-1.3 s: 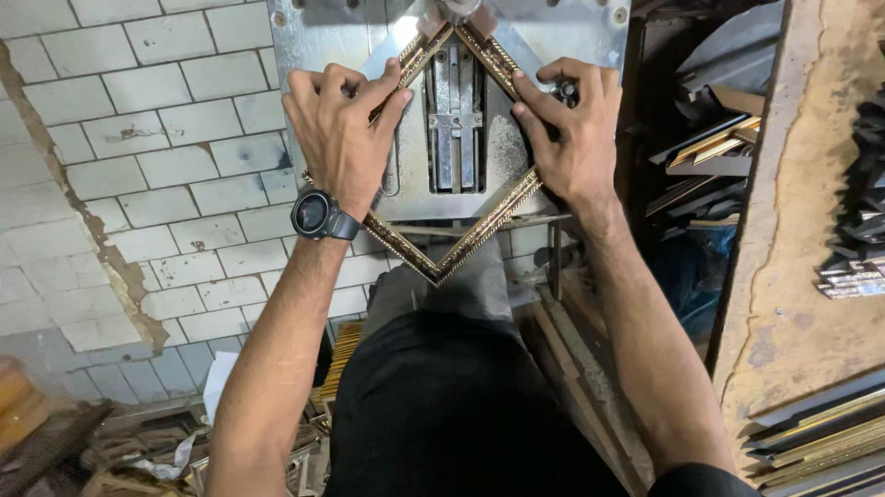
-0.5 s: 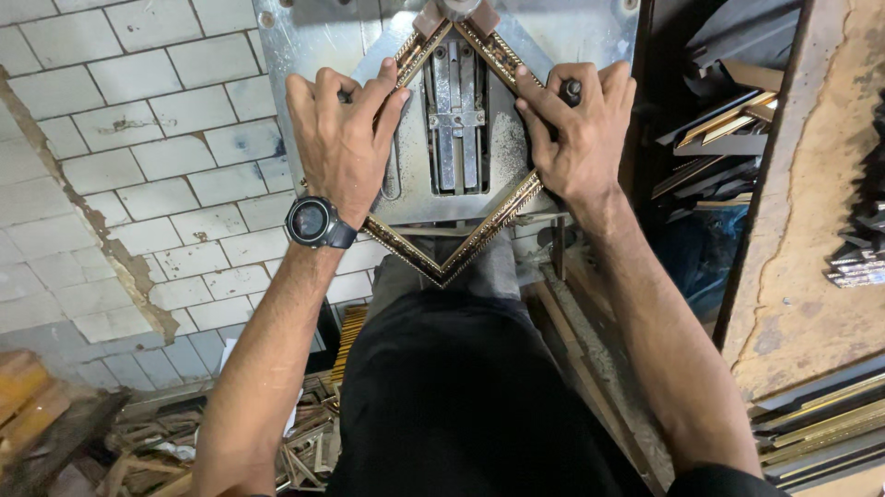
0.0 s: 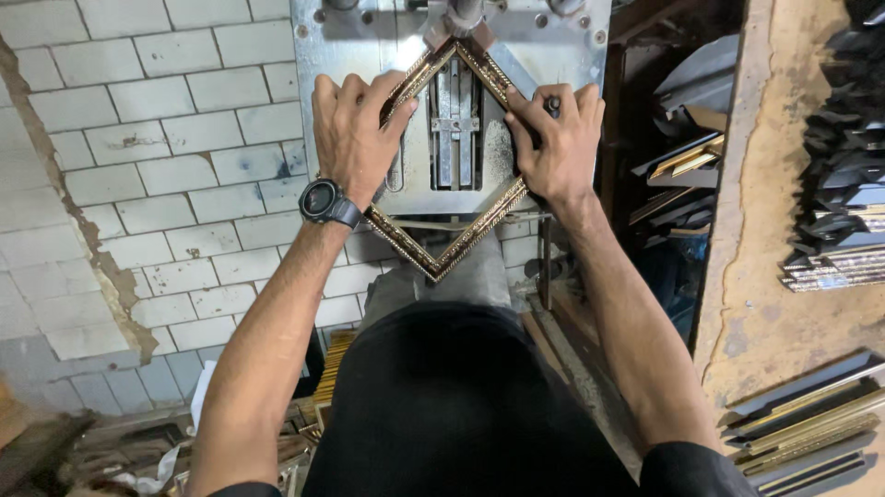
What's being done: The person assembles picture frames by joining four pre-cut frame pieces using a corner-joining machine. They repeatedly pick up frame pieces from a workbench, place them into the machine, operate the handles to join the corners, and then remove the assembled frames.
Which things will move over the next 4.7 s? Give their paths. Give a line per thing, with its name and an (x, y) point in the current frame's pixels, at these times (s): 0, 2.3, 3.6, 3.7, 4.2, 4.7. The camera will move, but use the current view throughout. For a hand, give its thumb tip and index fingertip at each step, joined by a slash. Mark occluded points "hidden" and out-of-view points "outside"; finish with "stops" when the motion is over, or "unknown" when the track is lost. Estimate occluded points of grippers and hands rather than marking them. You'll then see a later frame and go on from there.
left hand: (408, 104)/(391, 76) outside outside outside outside outside
right hand: (511, 112)/(513, 90) outside outside outside outside outside

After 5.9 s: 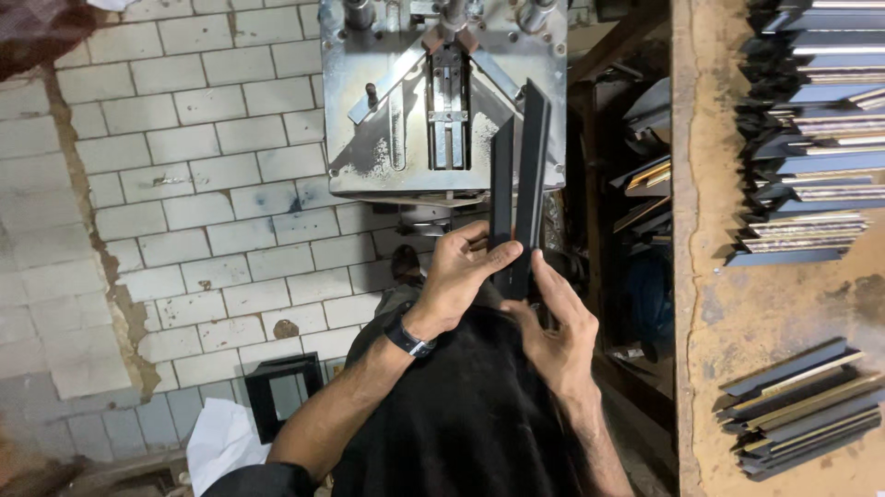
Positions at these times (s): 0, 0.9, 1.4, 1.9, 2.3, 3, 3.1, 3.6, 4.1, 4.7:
long gold and black frame strip: (531, 186) (588, 149) (502, 140) (474, 99) (470, 102) (474, 101) (478, 105) (498, 102) (480, 145) (480, 145)
short gold and black frame strip: (502, 193) (464, 148) (405, 84) (406, 85) (402, 92) (402, 89) (406, 96) (416, 105) (413, 119) (408, 138)
left hand: (514, 246)/(518, 234) (446, 181)/(446, 159) (404, 105)/(397, 89) (405, 106)/(401, 84) (403, 108)/(398, 91) (402, 111)/(398, 94) (404, 112)/(402, 97) (406, 135)/(395, 115) (823, 193)/(826, 164) (850, 193)/(870, 175)
right hand: (512, 303)/(536, 251) (561, 189)/(583, 152) (506, 152)/(500, 122) (475, 106)/(477, 87) (471, 108)/(472, 88) (466, 108)/(474, 98) (472, 104)/(479, 93) (514, 136)/(522, 102) outside outside

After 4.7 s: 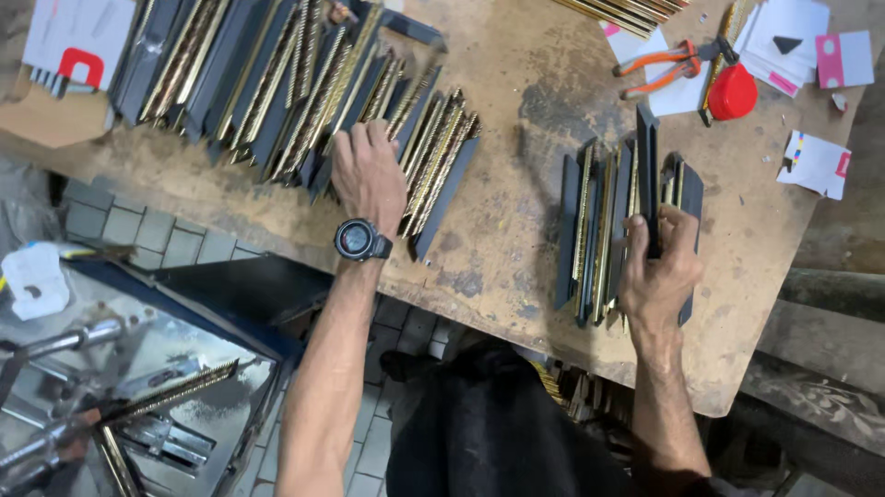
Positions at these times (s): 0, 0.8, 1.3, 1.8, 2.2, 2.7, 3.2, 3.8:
long gold and black frame strip: (376, 104) outside (108, 412) (127, 408) (115, 410) (116, 418) (87, 430) hidden
short gold and black frame strip: (647, 179) (123, 395) (157, 349) (159, 347) (155, 343) (146, 356) (123, 374) hidden
left hand: (392, 143)/(378, 127) outside (136, 425)/(116, 426) (141, 411)/(121, 409) (128, 412)/(112, 412) (131, 417)/(114, 415) (180, 403)/(170, 388) (133, 449)/(120, 454)
right hand: (644, 219)/(654, 214) (181, 381)/(126, 404) (209, 347)/(177, 346) (186, 347)/(164, 344) (177, 344)/(156, 340) (173, 354)/(151, 353) (165, 370)/(113, 366) (194, 358)/(181, 350)

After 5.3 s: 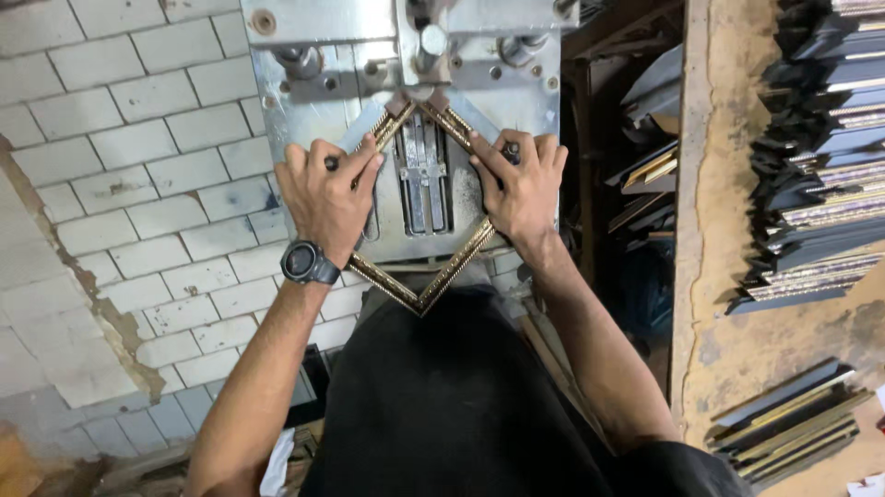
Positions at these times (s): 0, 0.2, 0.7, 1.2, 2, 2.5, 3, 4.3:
gold picture frame: (419, 204) (424, 216) (394, 220) (308, 262) (415, 226) (418, 217) (414, 221) hidden
left hand: (381, 168)/(376, 153) (380, 164)/(373, 147) (370, 314)/(350, 294) (253, 348)/(233, 325) (378, 205)/(359, 173) (377, 180)/(368, 160) (375, 174)/(366, 159) (409, 276)/(392, 257)
right hand: (480, 161)/(478, 137) (478, 167)/(478, 142) (466, 200)/(487, 149) (469, 192)/(484, 160) (473, 187)/(478, 168) (474, 176)/(476, 155) (472, 174)/(471, 155) unknown

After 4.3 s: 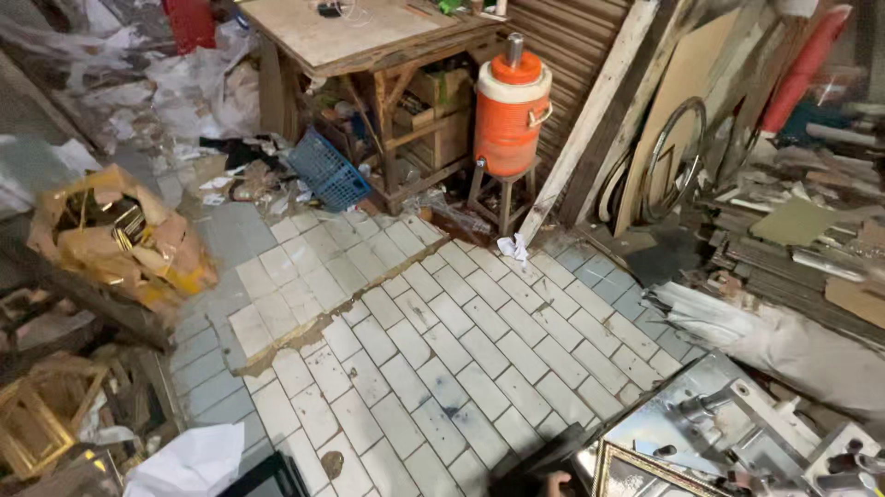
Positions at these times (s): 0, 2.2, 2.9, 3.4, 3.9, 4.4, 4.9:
left hand: (599, 491)/(592, 468) outside outside outside outside outside outside

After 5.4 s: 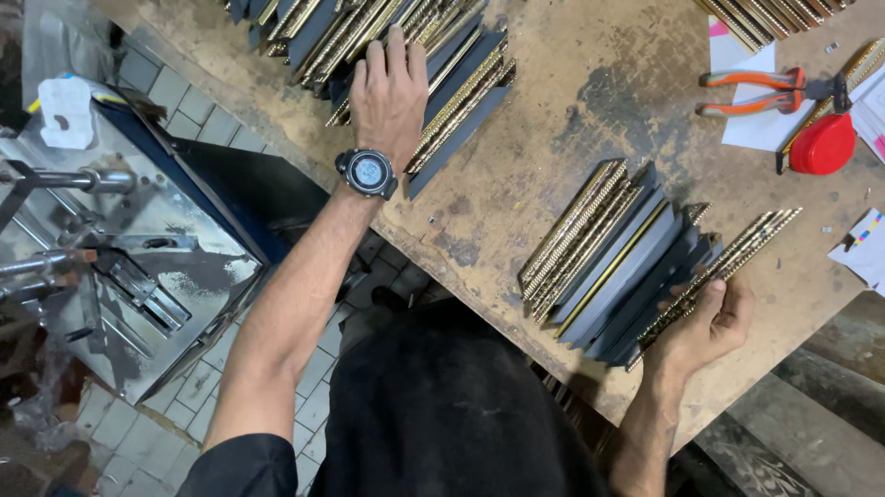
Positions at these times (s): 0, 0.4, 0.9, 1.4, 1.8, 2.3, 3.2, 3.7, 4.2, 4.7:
long gold and black frame strip: (387, 69) (352, 182) (208, 358) (103, 418) (141, 422) (126, 318) (126, 297) (130, 297) (124, 310) (119, 307)
short gold and black frame strip: (716, 279) (620, 248) (207, 377) (116, 435) (154, 442) (97, 362) (83, 342) (91, 342) (77, 356) (81, 348)
left hand: (408, 70)/(407, 42) (359, 221)/(369, 210) (246, 409)/(251, 380) (123, 478)/(133, 444) (157, 473)/(168, 440) (106, 373)/(84, 370) (103, 352)/(77, 348) (105, 352)/(88, 349) (80, 356)/(63, 353) (96, 358)/(80, 355)
right hand: (718, 283)/(733, 269) (603, 270)/(623, 251) (225, 388)/(208, 348) (212, 465)/(172, 439) (172, 460)/(166, 422) (162, 323)/(133, 317) (145, 301)/(121, 294) (153, 302)/(126, 296) (130, 306)/(110, 298) (133, 312)/(108, 305)

